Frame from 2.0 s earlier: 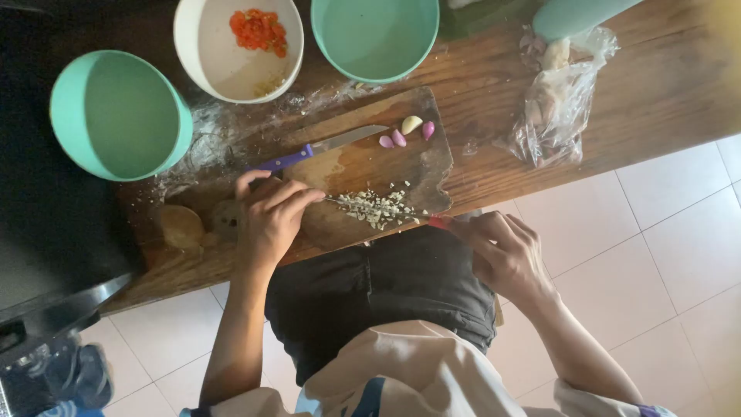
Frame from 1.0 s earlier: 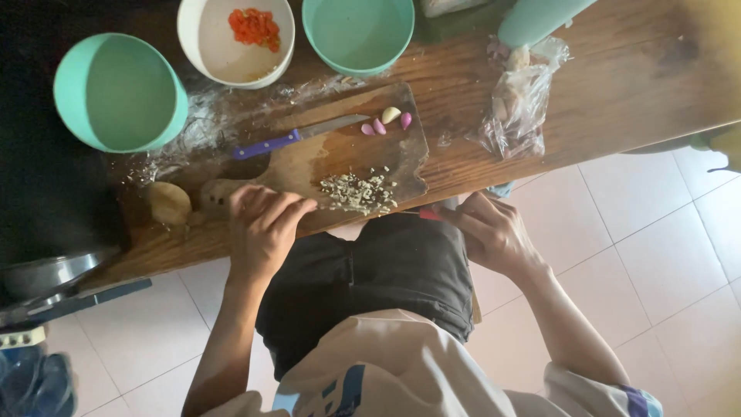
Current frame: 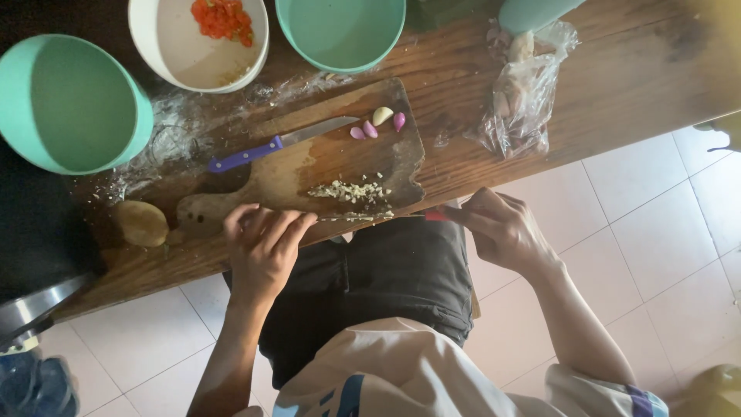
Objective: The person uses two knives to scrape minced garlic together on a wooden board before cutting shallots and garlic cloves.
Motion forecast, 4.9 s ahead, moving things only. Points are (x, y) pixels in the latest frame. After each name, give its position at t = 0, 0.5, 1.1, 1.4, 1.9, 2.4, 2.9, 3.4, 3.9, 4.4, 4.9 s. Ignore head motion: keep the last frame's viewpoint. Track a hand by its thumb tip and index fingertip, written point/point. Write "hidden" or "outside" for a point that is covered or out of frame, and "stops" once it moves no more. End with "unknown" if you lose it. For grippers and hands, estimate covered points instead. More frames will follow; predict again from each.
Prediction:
red-handled large knife: (403, 215) (401, 210) (463, 223) (489, 228) (406, 213) (397, 211) (391, 209) (398, 218) (427, 237) (435, 241) (399, 244)
purple-handled small knife: (285, 140) (285, 140) (285, 140) (285, 140) (285, 140) (288, 144) (363, 249) (359, 233) (325, 210) (318, 233) (370, 272)
left hand: (300, 220)/(308, 217) (293, 211)/(306, 208) (365, 234)/(375, 225) (386, 232)/(398, 221) (298, 196)/(302, 185) (251, 172)/(255, 154) (337, 282)/(333, 263) (338, 273)/(340, 250) (312, 254)/(307, 229) (311, 275)/(304, 261) (337, 299)/(349, 286)
right hand: (469, 219)/(440, 208) (466, 218)/(443, 203) (536, 239)/(517, 224) (568, 247)/(547, 234) (469, 243)/(457, 225) (459, 267)/(449, 231) (446, 264)/(439, 233) (457, 277)/(446, 241) (485, 289)/(477, 259) (476, 284)/(444, 281) (452, 294)/(432, 308)

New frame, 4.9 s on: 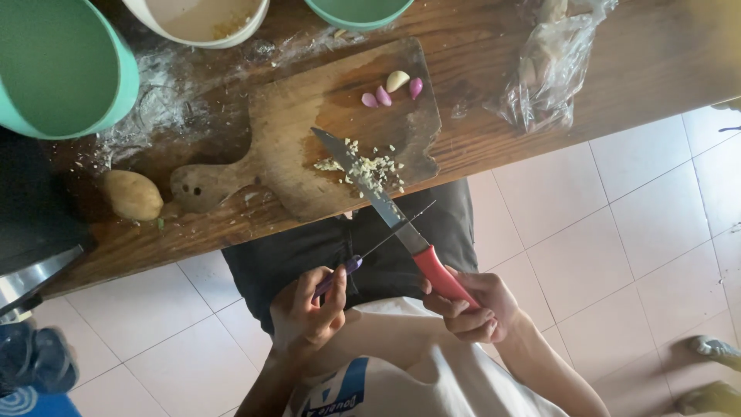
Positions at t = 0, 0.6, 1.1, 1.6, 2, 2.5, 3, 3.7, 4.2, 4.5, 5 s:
red-handled large knife: (399, 224) (413, 241) (462, 223) (500, 224) (491, 216) (478, 214) (484, 218) (453, 220) (423, 228) (434, 217) (421, 210)
purple-handled small knife: (369, 253) (318, 204) (292, 192) (363, 236) (355, 226) (329, 218) (351, 229) (343, 222) (307, 217) (308, 236) (289, 218)
pile of minced garlic: (368, 171) (368, 171) (368, 171) (368, 171) (368, 171) (368, 171) (368, 171) (368, 171) (349, 157) (344, 161) (340, 164)
left hand: (334, 280)/(347, 266) (286, 246)/(297, 225) (282, 232)/(273, 219) (331, 262)/(342, 245) (316, 253)/(332, 238) (287, 250)/(304, 232) (313, 258)/(330, 241) (306, 254)/(321, 238) (271, 253)/(280, 239) (265, 270)/(283, 253) (255, 249)/(262, 236)
right hand: (454, 276)/(432, 290) (462, 286)/(447, 304) (505, 280)/(487, 265) (534, 280)/(536, 264) (523, 273)/(528, 258) (513, 268)/(516, 254) (520, 272)/(525, 256) (487, 279)/(494, 262) (461, 287)/(466, 266) (466, 273)/(471, 254) (465, 263)/(464, 242)

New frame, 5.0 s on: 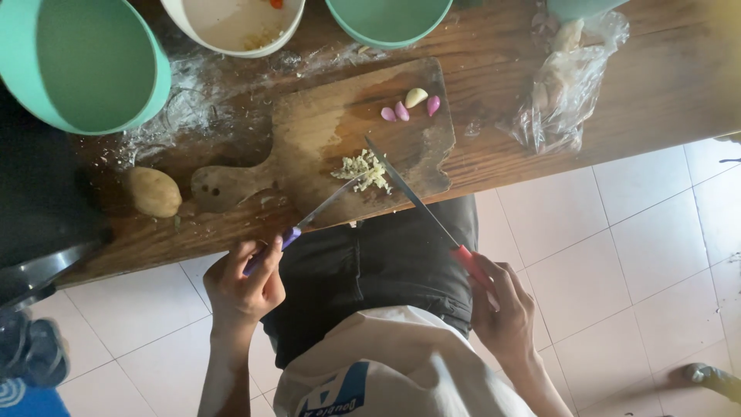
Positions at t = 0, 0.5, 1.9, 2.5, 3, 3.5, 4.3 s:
red-handled large knife: (435, 220) (425, 225) (418, 229) (418, 227) (418, 227) (409, 227) (406, 228)
purple-handled small knife: (307, 220) (318, 216) (280, 122) (297, 127) stops
left hand: (271, 249)/(279, 236) (306, 262)/(287, 236) (251, 142)/(252, 163) (260, 133)/(249, 160) stops
right hand: (476, 275)/(476, 254) (460, 286)/(461, 257) (460, 285)/(444, 253) (463, 283)/(447, 252) (459, 282)/(442, 249) (454, 281)/(434, 247) (456, 284)/(433, 248)

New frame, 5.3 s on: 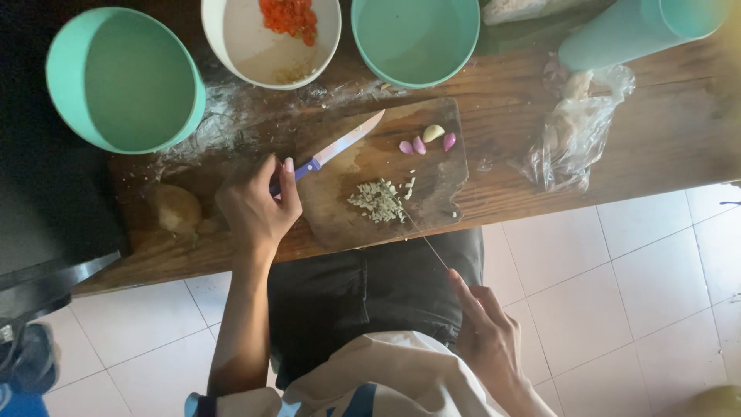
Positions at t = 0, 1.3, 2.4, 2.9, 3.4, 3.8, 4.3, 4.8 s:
red-handled large knife: (428, 243) (417, 256) (413, 254) (424, 245) (420, 250) stops

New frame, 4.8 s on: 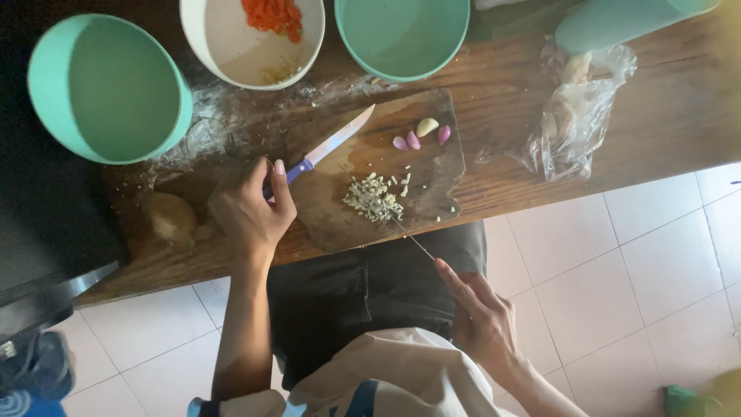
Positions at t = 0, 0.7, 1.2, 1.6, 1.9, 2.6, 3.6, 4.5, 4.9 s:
red-handled large knife: (413, 239) (414, 233) (407, 238) (404, 243) (404, 242) (421, 231) (443, 226) (422, 236) (448, 212)
right hand: (463, 299)/(440, 261) (465, 293)/(444, 260) (459, 295)/(434, 259) (459, 295)/(431, 261) (457, 302)/(432, 262) (467, 290)/(445, 251) (484, 291)/(468, 255) (475, 297)/(451, 260) (495, 278)/(475, 238)

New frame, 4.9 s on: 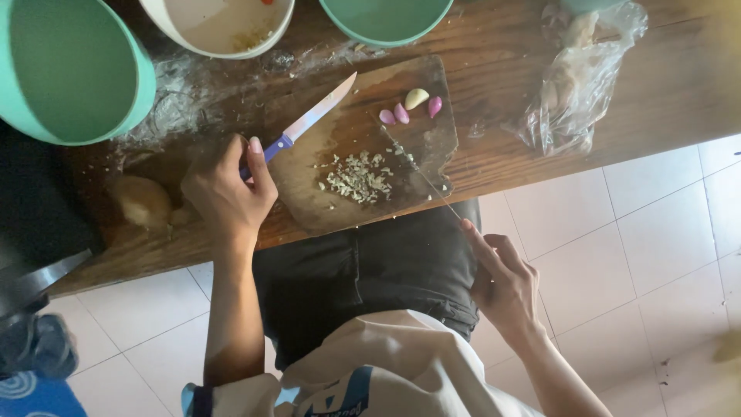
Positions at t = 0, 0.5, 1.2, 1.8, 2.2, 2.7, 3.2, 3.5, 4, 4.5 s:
red-handled large knife: (440, 196) (422, 204) (423, 198) (463, 176) (462, 172) (435, 201) (442, 163) (435, 164) (448, 160) (421, 168)
purple-handled small knife: (294, 132) (293, 131) (294, 133) (290, 130) (290, 134) (289, 140) (257, 176) (250, 179) (254, 199) (256, 207)
left hand: (253, 141)/(246, 170) (251, 137)/(244, 166) (253, 139)/(248, 164) (251, 136)/(246, 160) (251, 136)/(247, 164) (251, 145)/(241, 172) (212, 187)/(206, 211) (207, 193)/(201, 216) (213, 220)/(207, 235) (215, 230)/(210, 240)
right hand: (490, 262)/(468, 222) (474, 265)/(451, 228) (476, 258)/(452, 223) (532, 239)/(500, 205) (534, 235)/(499, 198) (508, 246)/(473, 219) (504, 216)/(479, 183) (500, 222)/(466, 183) (522, 218)/(487, 182) (502, 214)/(455, 181)

